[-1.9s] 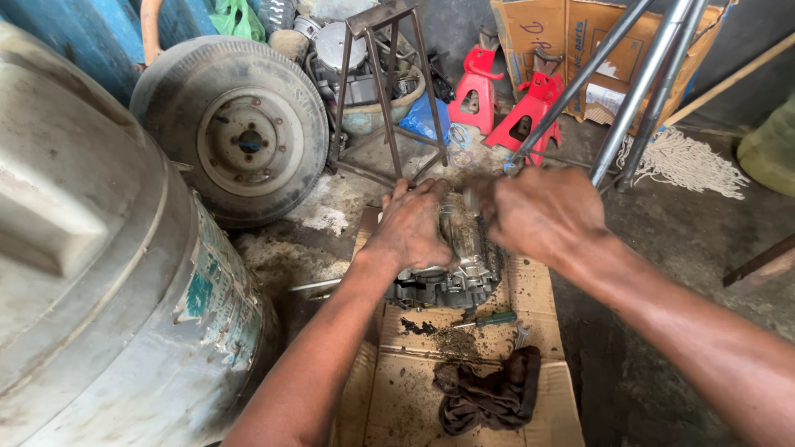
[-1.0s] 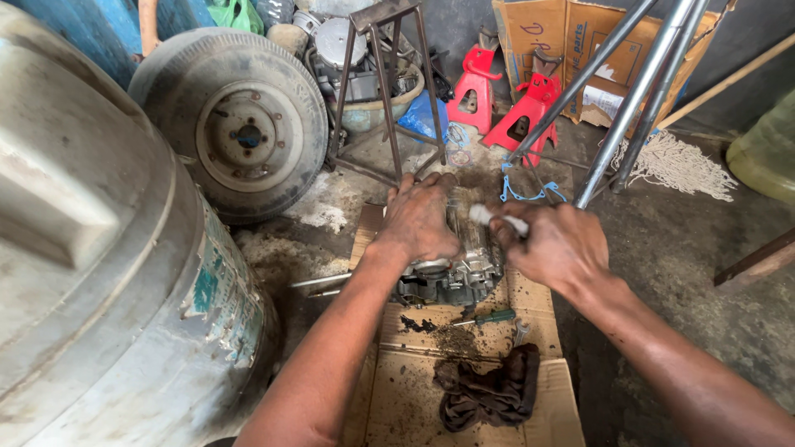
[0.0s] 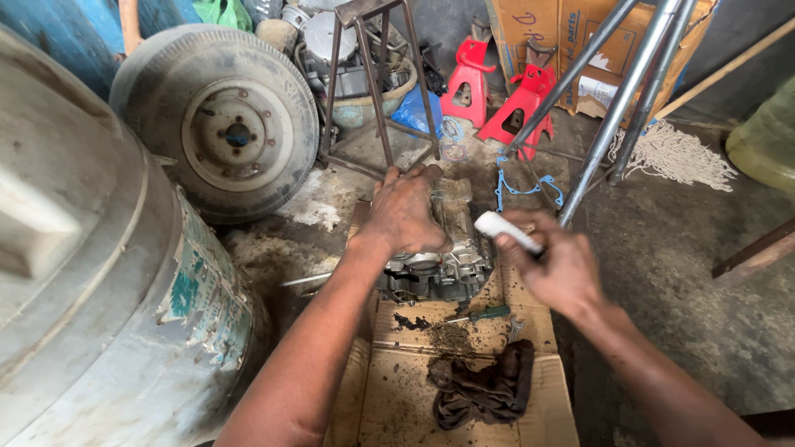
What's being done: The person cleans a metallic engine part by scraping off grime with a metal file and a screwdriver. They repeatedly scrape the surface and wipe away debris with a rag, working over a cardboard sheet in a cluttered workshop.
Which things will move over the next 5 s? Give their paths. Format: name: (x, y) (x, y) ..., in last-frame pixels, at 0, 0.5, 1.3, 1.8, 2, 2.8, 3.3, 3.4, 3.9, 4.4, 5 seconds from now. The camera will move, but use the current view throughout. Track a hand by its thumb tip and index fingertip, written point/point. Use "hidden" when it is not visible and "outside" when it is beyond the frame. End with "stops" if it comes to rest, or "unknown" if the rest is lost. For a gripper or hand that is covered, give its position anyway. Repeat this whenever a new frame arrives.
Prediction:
flat metal file: (509, 232) (489, 213) (495, 248) (479, 250) (480, 235) (483, 248) (487, 254) (485, 254) (478, 230) (483, 242) (484, 241)
left hand: (434, 245)/(434, 174) (438, 250)/(432, 169) (435, 244)/(426, 160) (460, 260)/(420, 161) (461, 262)/(420, 164) stops
right hand: (504, 242)/(510, 213) (487, 218)/(492, 212) (489, 262)/(484, 236) (487, 262)/(480, 253) (482, 250)/(476, 236) (483, 258)/(476, 244) (489, 267)/(481, 248) (489, 265)/(481, 246) (487, 245)/(476, 235) (489, 255)/(478, 238) (491, 239)/(475, 237)

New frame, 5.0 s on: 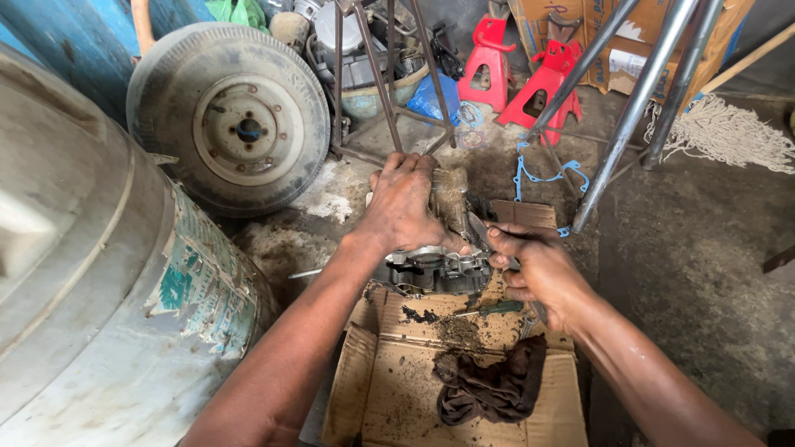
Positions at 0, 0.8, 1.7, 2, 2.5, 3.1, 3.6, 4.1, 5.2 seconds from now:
flat metal file: (487, 236) (485, 246) (487, 245) (487, 248) (487, 261) (489, 249) (481, 245) (483, 223) (482, 219)
right hand: (493, 234)/(478, 232) (491, 255)/(480, 244) (497, 257)/(485, 245) (497, 269)/(483, 245) (487, 268)/(475, 249) (492, 261)/(479, 243) (481, 253)/(472, 228) (491, 240)/(487, 221) (492, 233)/(484, 219)

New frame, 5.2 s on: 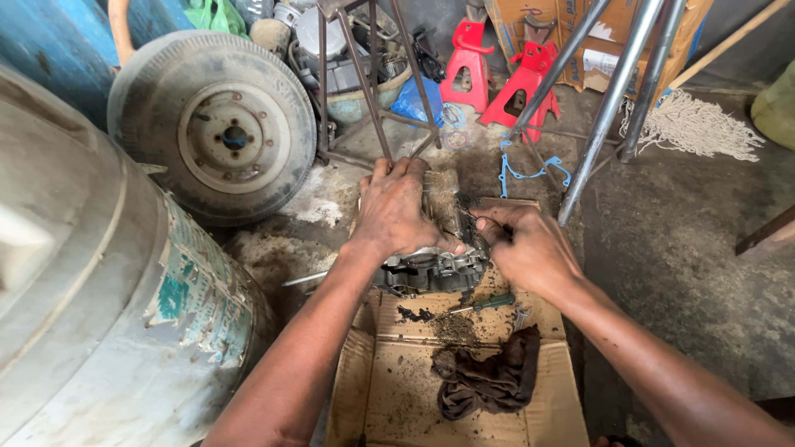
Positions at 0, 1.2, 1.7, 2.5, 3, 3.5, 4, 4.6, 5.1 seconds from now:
flat metal file: (475, 217) (464, 208) (473, 214) (475, 198) (471, 203) (466, 185) (492, 195) (482, 189) (467, 196)
left hand: (459, 259)/(419, 168) (452, 249)/(419, 162) (463, 258)/(418, 164) (460, 268)/(414, 166) (462, 269)/(415, 171) (460, 270)/(417, 171) (458, 268)/(415, 168) (459, 273)/(417, 173) (456, 284)/(413, 180)
right hand: (485, 231)/(476, 217) (470, 220)/(468, 208) (488, 232)/(483, 217) (476, 207)/(470, 191) (468, 207)/(462, 186) (466, 191)/(459, 175) (503, 205)/(496, 200) (492, 193)/(481, 190) (467, 199)/(465, 200)

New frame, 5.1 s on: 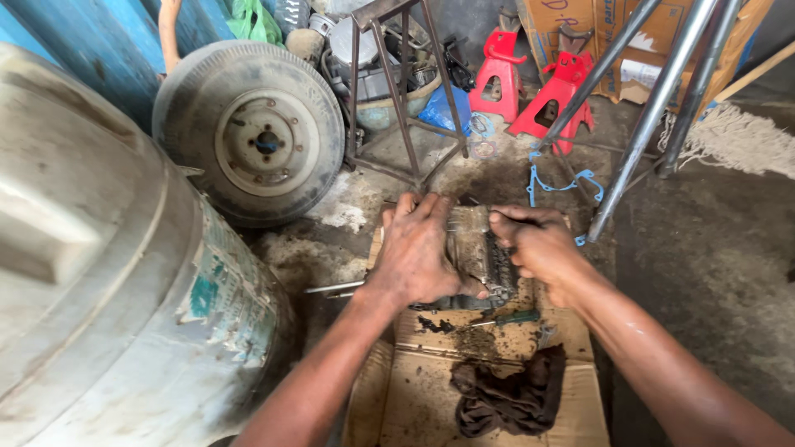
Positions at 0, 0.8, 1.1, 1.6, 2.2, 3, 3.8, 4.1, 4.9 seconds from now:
flat metal file: (492, 215) (495, 249) (493, 246) (498, 246) (499, 246) (501, 248) (501, 251) (505, 267) (507, 242)
left hand: (478, 304)/(439, 198) (464, 277)/(442, 177) (474, 287)/(440, 182) (475, 288)/(440, 188) (476, 288)/(438, 186) (477, 283)/(441, 190) (475, 287)/(440, 188) (478, 279)/(440, 182) (477, 275)/(444, 178)
right hand: (492, 219)/(490, 219) (504, 262)/(498, 252) (500, 257)/(494, 244) (501, 256)/(494, 242) (505, 253)/(497, 245) (507, 258)/(499, 245) (505, 261)/(494, 242) (510, 277)/(499, 260) (508, 249)/(501, 249)

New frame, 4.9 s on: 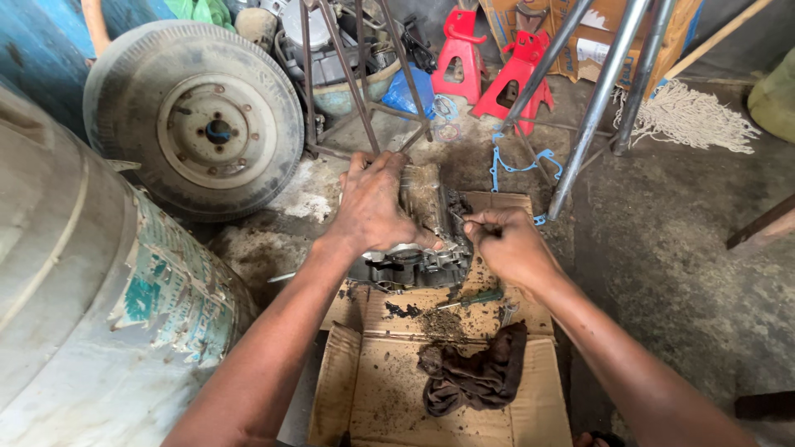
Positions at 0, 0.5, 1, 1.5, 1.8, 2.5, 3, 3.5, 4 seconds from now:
flat metal file: (465, 220) (468, 252) (463, 213) (487, 232) (473, 217) (505, 214) (485, 227) (501, 246) (488, 248)
right hand: (465, 227)/(460, 228) (465, 257)/(462, 254) (461, 216)/(458, 217) (477, 233)/(479, 227) (467, 217)/(466, 211) (506, 203)/(506, 212) (483, 211)/(484, 210) (494, 258)/(494, 235) (491, 259)/(483, 252)

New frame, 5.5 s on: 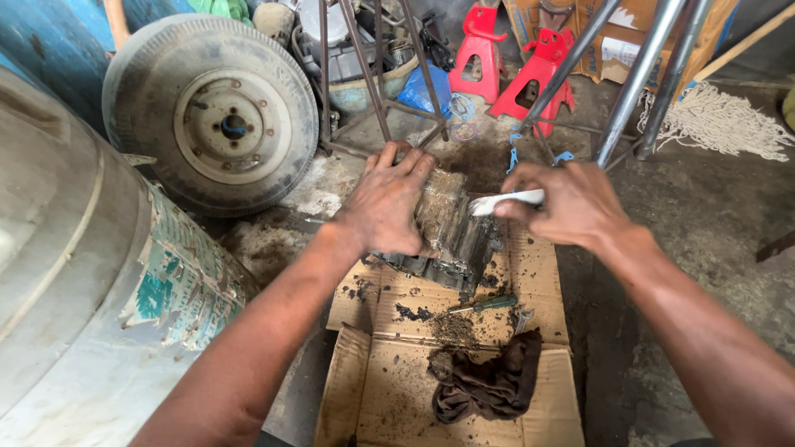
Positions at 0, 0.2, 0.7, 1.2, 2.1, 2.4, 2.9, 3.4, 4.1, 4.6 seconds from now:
flat metal file: (507, 201) (501, 210) (466, 251) (466, 257) (473, 242) (474, 248) (472, 215) (464, 211) (472, 181) (456, 209)
left hand: (400, 242)/(426, 149) (398, 247)/(423, 157) (403, 249)/(424, 161) (400, 252)/(425, 166) (410, 252)/(425, 160) (405, 250)/(428, 161) (406, 252)/(427, 163) (409, 251)/(425, 164) (409, 246)/(428, 165) (404, 247)/(430, 169)
right hand: (502, 210)/(513, 197) (503, 216)/(499, 214) (499, 227)/(485, 248) (511, 243)/(480, 245) (510, 255)/(479, 244) (501, 255)/(470, 249) (493, 210)/(472, 211) (471, 225)/(446, 208) (496, 205)/(465, 202) (471, 196)/(461, 189)

